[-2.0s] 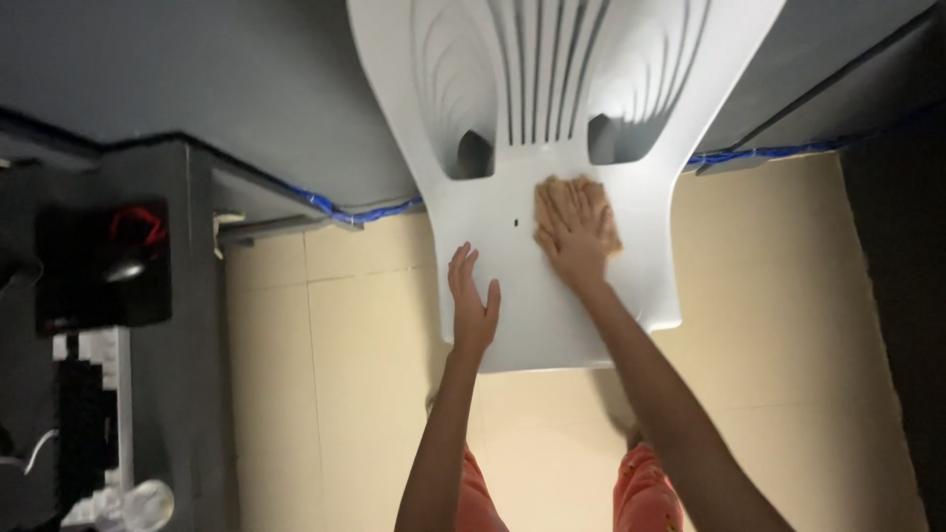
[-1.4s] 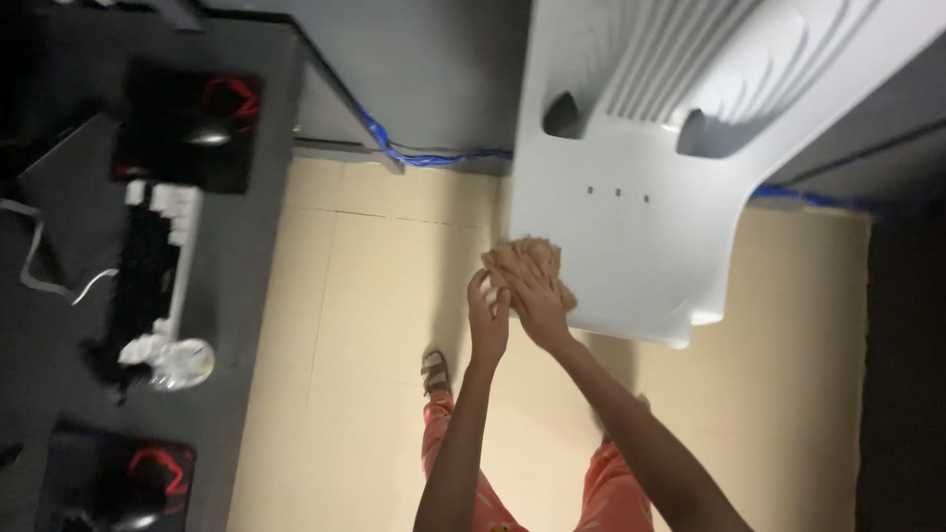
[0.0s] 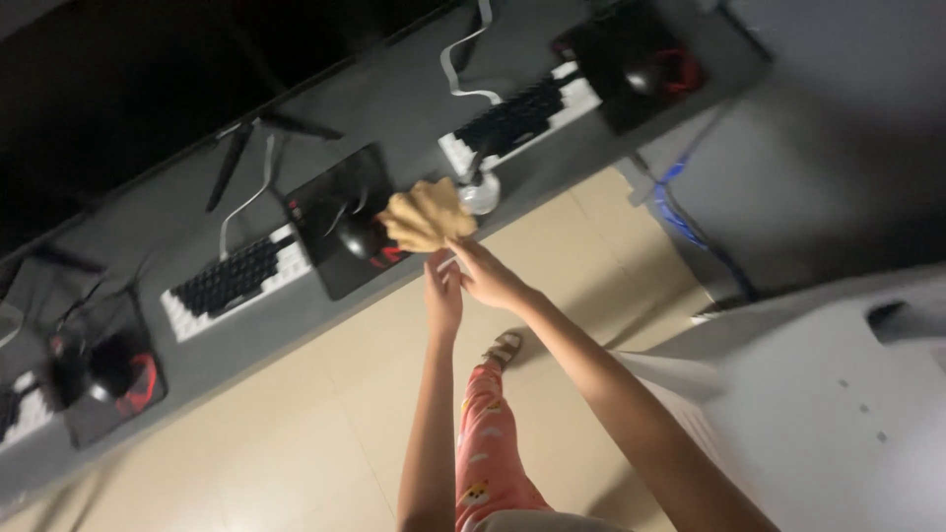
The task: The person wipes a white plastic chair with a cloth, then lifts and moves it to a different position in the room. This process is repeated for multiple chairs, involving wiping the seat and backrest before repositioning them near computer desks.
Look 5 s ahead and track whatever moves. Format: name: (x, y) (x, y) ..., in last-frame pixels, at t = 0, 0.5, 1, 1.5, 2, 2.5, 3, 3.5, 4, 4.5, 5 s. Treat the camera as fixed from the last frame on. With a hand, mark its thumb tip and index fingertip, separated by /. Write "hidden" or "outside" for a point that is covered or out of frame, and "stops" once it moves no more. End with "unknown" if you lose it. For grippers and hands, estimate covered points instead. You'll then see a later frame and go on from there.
tan cleaning cloth: (427, 216) (456, 231) (456, 231) (456, 231) (456, 231) (456, 231) (456, 231) (456, 231) hidden hidden hidden
white plastic chair: (872, 399) (872, 399) (874, 385) (855, 373) (844, 362) (839, 363) (859, 359) (853, 362) (872, 378) (892, 388) (910, 396)
left hand: (453, 268)/(442, 250) (712, 373)/(712, 346) (787, 410)/(811, 365) (771, 389)/(752, 338) (755, 380)/(725, 336) (755, 390)/(735, 338) (768, 424)/(776, 365) (768, 426)/(777, 367) (810, 400)/(826, 365) outside outside
right hand: (459, 275)/(448, 234) (733, 385)/(746, 361) outside (871, 511)/outside (851, 497)/(833, 522) (834, 487)/(817, 515) (859, 496)/(860, 519) (862, 503)/(869, 530) outside outside outside

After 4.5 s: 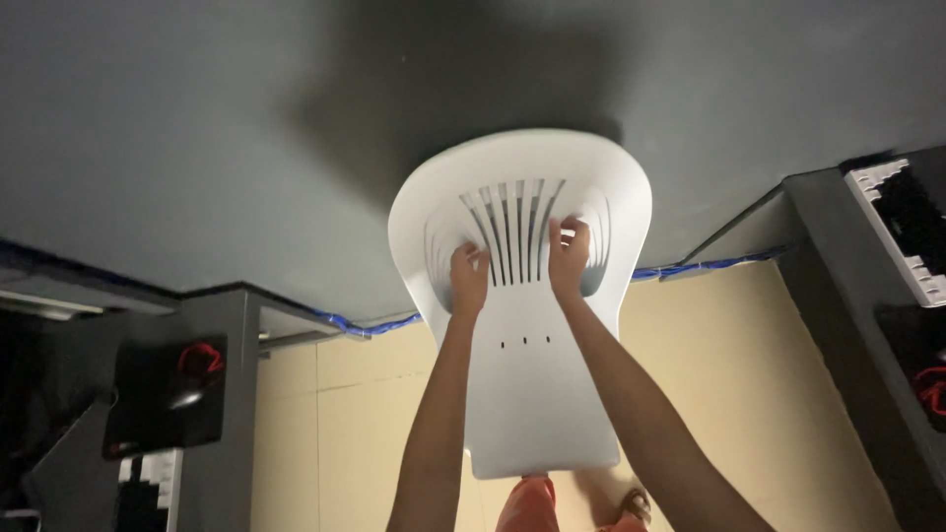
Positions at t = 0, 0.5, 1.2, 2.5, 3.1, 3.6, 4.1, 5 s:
white plastic chair: (520, 306) (520, 305) (519, 311) (517, 325) (516, 312) (526, 316) (547, 355) outside
left hand: (485, 252)/(471, 243) (457, 236)/(452, 228) (463, 389)/(429, 381) (460, 394)/(435, 396) (450, 392)/(431, 392) (452, 202)/(458, 211) (455, 191)/(468, 214) outside
right hand: (552, 220)/(562, 220) (560, 211)/(577, 207) (592, 358)/(632, 350) (568, 307)/(577, 294) (552, 193)/(554, 204) (558, 189)/(555, 204) (613, 179)/(597, 207) outside

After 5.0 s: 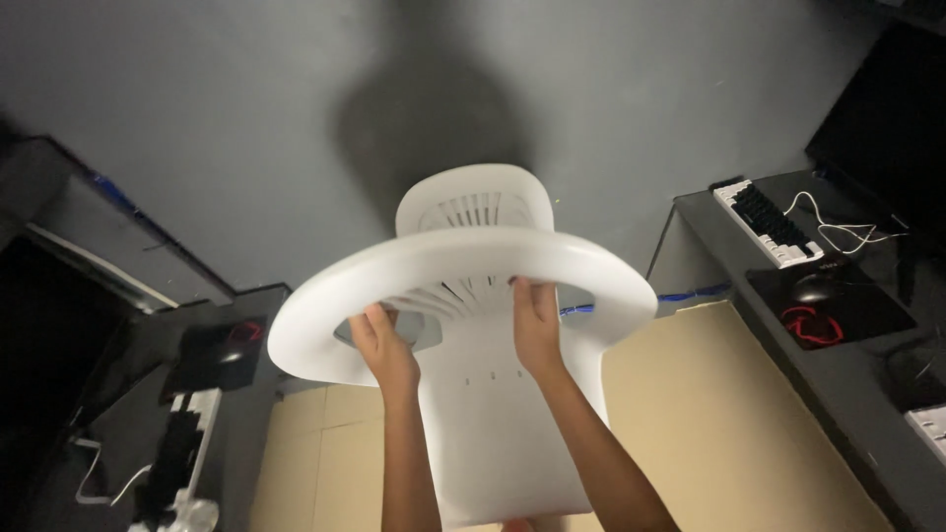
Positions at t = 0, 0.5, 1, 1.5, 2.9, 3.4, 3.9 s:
white plastic chair: (480, 347) (470, 486) outside outside hidden hidden outside
left hand: (369, 302)/(378, 286) (377, 430)/(386, 414) outside outside unknown
right hand: (521, 279)/(520, 260) (571, 457)/(556, 393) outside unknown

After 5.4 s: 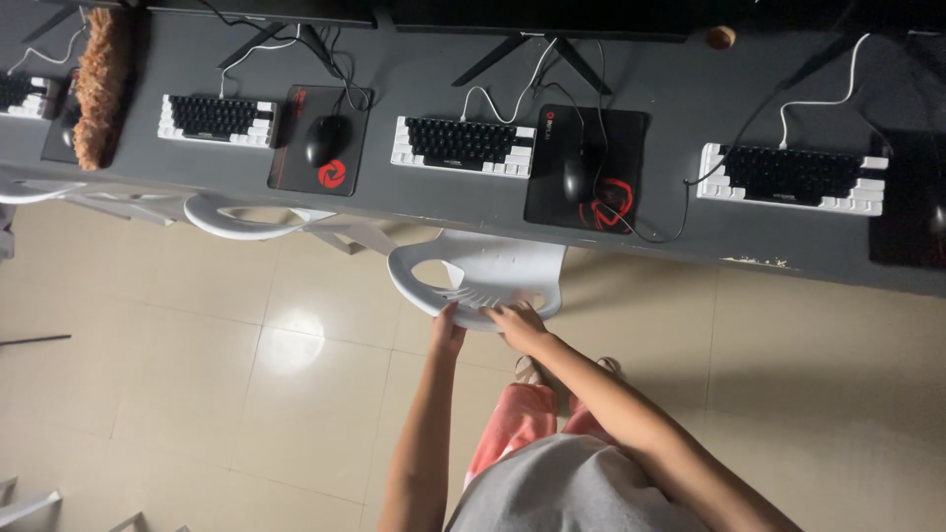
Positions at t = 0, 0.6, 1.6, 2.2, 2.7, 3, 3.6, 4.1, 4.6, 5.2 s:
white plastic chair: (485, 275) (484, 282) (494, 264) (494, 257) (492, 254) (492, 254) (492, 254) hidden hidden hidden
left hand: (455, 302)/(454, 291) (461, 303)/(458, 290) (491, 273)/(490, 261) (493, 267)/(495, 258) (563, 297)/(572, 287) (713, 330)/(725, 325) outside outside outside outside
right hand: (497, 326)/(484, 307) (522, 311)/(516, 310) (552, 268)/(547, 263) (551, 262)/(558, 257) (605, 299)/(604, 284) (775, 358)/(765, 341) outside outside outside outside

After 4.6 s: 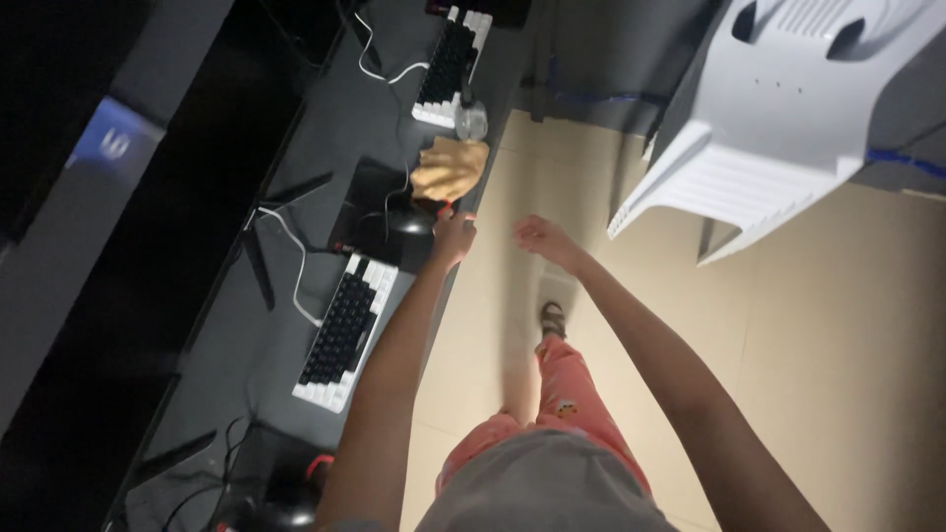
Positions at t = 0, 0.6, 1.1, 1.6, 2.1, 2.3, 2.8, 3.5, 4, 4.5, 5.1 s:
tan cleaning cloth: (448, 168) (468, 150) (620, 87) (776, 61) (850, 27) (811, 70) (782, 81) (766, 29) (775, 89) (802, 35) (864, 65)
left hand: (473, 226)/(473, 214) (472, 176)/(463, 168) (606, 113)/(594, 99) (728, 66)/(737, 56) (787, 63)/(791, 60) (752, 94)/(758, 88) (735, 78)/(726, 61) (716, 73)/(703, 69) (755, 88)/(748, 80) (778, 103)/(768, 78) (808, 110)/(804, 87)
right hand: (521, 239)/(514, 228) (508, 167)/(500, 149) (618, 116)/(613, 114) (776, 93)/(777, 88) (839, 78)/(838, 70) (800, 110)/(802, 105) (733, 112)/(747, 94) (720, 50)/(735, 32) (724, 135)/(728, 105) (755, 68)/(771, 41) (811, 85)/(815, 73)

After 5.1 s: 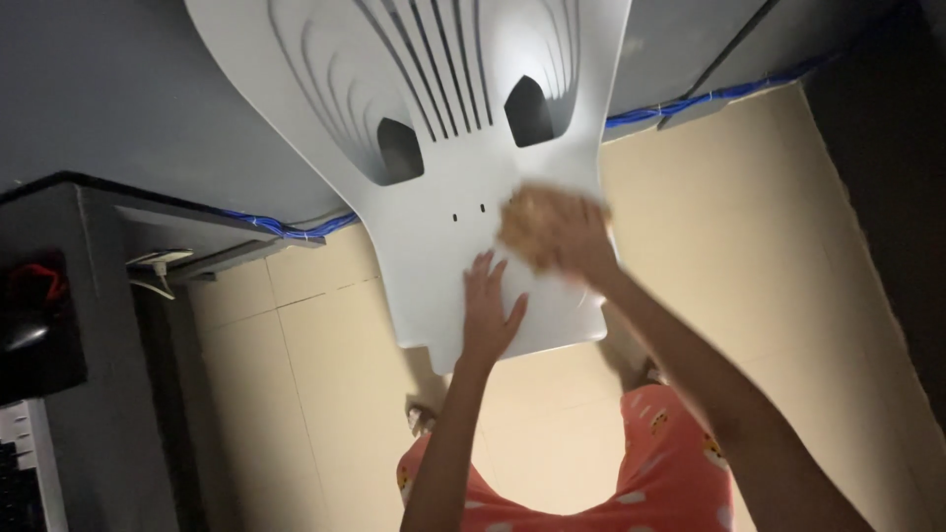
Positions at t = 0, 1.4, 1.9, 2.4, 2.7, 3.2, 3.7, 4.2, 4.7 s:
tan cleaning cloth: (550, 226) (570, 266) (426, 271) (329, 165) (237, 24) outside outside outside outside
left hand: (524, 295)/(501, 261) (511, 286)/(503, 264) (395, 296)/(374, 273) (311, 201)/(271, 174) (216, 103)/(151, 61) outside outside outside (492, 97)/(479, 22)
right hand: (511, 245)/(513, 208) (532, 304)/(537, 250) (416, 302)/(402, 269) (323, 206)/(306, 167) (251, 97)/(215, 59) outside outside outside outside

